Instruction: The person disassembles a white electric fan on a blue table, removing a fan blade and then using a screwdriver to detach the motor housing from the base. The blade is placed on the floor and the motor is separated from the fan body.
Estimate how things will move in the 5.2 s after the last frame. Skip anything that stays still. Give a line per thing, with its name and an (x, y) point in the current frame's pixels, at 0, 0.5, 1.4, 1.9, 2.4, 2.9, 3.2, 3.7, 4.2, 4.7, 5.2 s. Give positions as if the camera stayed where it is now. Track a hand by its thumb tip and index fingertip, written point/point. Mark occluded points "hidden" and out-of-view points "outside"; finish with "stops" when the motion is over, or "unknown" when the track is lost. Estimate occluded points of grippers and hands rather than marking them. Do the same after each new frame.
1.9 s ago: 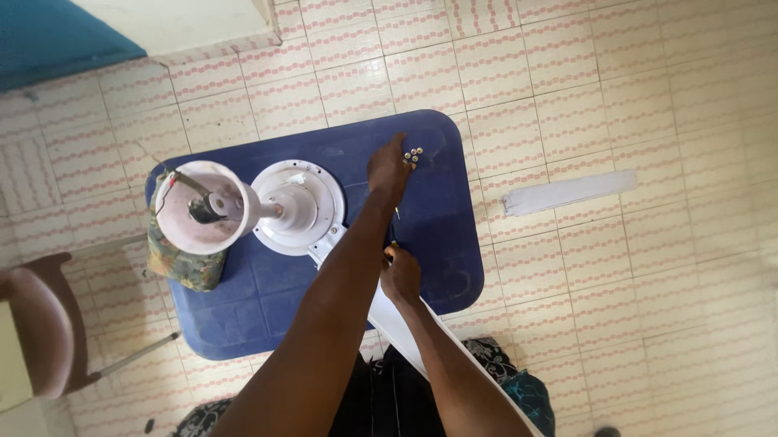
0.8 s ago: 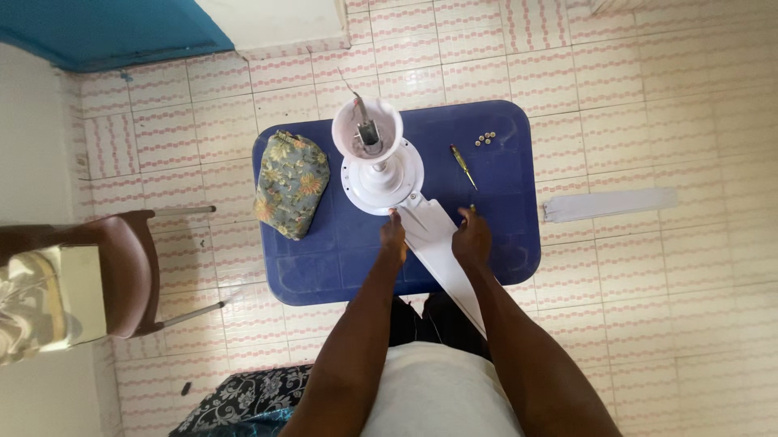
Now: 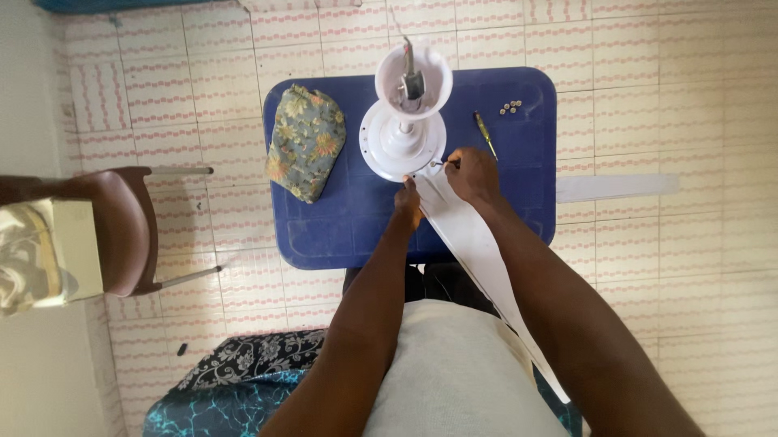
right hand: (447, 168)/(449, 164) (443, 166)/(445, 165) (443, 160)/(443, 164) (444, 164)/(445, 174) (448, 164)/(444, 171) (443, 167)/(442, 172) (445, 166)/(446, 175) (444, 171)/(447, 167) (437, 161)/(439, 163) (443, 162)/(446, 161) (439, 150)/(450, 163)

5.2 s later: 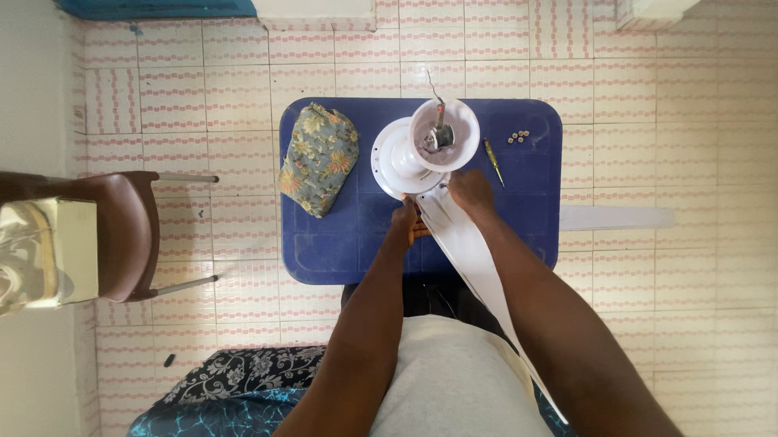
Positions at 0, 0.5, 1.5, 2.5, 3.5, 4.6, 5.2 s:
left hand: (406, 195)/(424, 208) (407, 193)/(424, 205) (405, 194)/(423, 207) (404, 194)/(421, 207) (403, 193)/(424, 208) (422, 197)/(428, 205) (424, 197)/(430, 206)
right hand: (450, 170)/(460, 183) (443, 184)/(448, 181) (443, 179)/(449, 177) (452, 179)/(462, 169) (445, 179)/(460, 158) (442, 174)/(446, 165) (439, 179)/(445, 165)

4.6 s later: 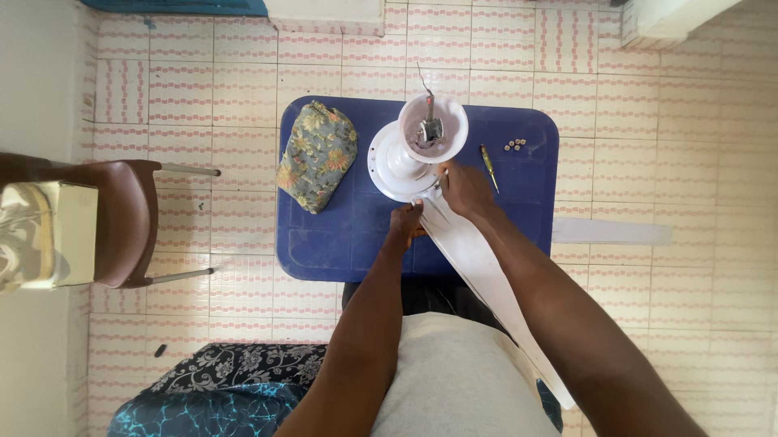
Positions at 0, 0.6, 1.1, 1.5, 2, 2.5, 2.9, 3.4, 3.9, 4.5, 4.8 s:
white fan blade: (489, 284) (488, 284) (487, 284) (481, 280) (487, 273) (497, 272) stops
black and yellow screwdriver: (442, 178) (442, 179) (441, 182) (409, 231) (409, 231) (409, 231) (409, 231) hidden hidden hidden hidden
left hand: (421, 200)/(427, 209) (423, 201)/(428, 211) (423, 201)/(428, 209) (423, 201)/(429, 209) (429, 204)/(416, 211) (439, 189)/(443, 187) (440, 185)/(442, 181) (438, 188)/(440, 184) (438, 186)/(445, 179) stops
right hand: (441, 177)/(445, 169) (438, 183)/(445, 169) (443, 193)/(439, 169) (443, 196)/(451, 177) (484, 235)/(487, 239) (487, 232)/(489, 234) (489, 230)/(490, 231) stops

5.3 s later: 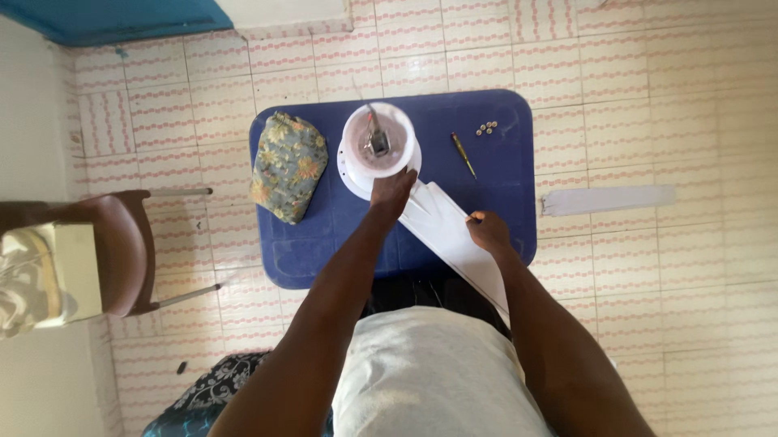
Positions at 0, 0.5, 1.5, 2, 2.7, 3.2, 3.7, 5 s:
white fan blade: (474, 259) (475, 260) (472, 264) (474, 264) (511, 280) (549, 273) (640, 263) (645, 195)
left hand: (409, 184)/(412, 176) (404, 185)/(405, 180) (409, 185)/(403, 185) (400, 191)/(402, 184) (413, 194)/(409, 193) (482, 200)/(477, 195) (512, 195)/(503, 192) (485, 139)/(474, 146)
right hand: (466, 219)/(470, 221) (467, 219)/(469, 221) (463, 220)/(468, 221) (465, 220)/(467, 225) (476, 225)/(479, 227) (542, 231)/(542, 230) (603, 220)/(600, 219) (580, 156)/(578, 157)

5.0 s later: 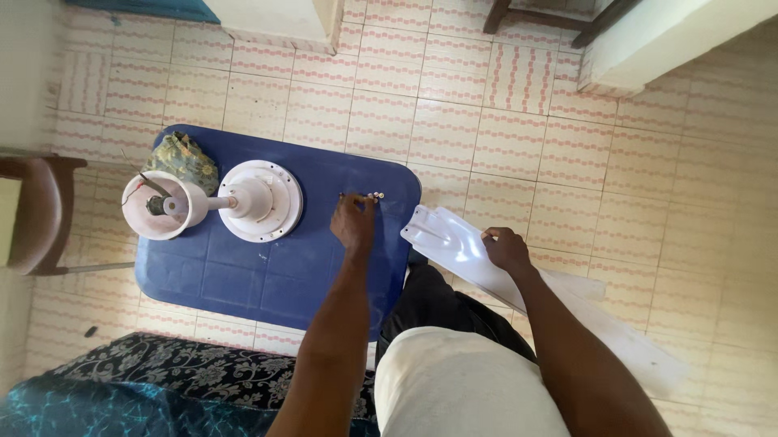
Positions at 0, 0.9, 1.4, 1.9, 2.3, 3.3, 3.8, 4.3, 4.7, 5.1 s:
white fan blade: (535, 295) (596, 292) (601, 321) (596, 339) (575, 317) (513, 269) (506, 269) (512, 263) stops
left hand: (373, 198)/(363, 202) (458, 275)/(464, 278) (482, 307)/(488, 313) (487, 327)/(491, 332) (494, 329)/(485, 326) (446, 269)/(446, 269) (445, 269)/(433, 260) (450, 263)/(437, 252) (457, 260)/(440, 249) (456, 267)/(436, 257)
right hand: (483, 237)/(485, 237) (574, 296)/(581, 306) (635, 351)/(636, 367) (640, 365)/(628, 362) (616, 339)/(611, 338) (534, 282)/(530, 282) (528, 276)/(522, 286) (534, 268)/(531, 278) (533, 267)/(530, 271) (532, 276)/(530, 275)

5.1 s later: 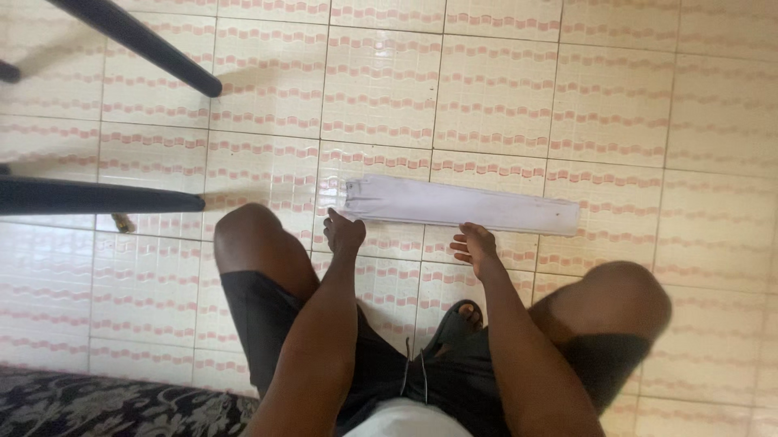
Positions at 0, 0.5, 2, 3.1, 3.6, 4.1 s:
left hand: (357, 225)/(330, 212) (436, 275)/(435, 272) (167, 194)/(173, 193) (167, 166)/(165, 165) (162, 161)/(166, 170) (128, 154)/(148, 168)
right hand: (464, 227)/(464, 226) (439, 287)/(437, 274) (185, 201)/(194, 191) (212, 116)/(217, 111) (217, 107)/(221, 104) (203, 151)/(214, 149)

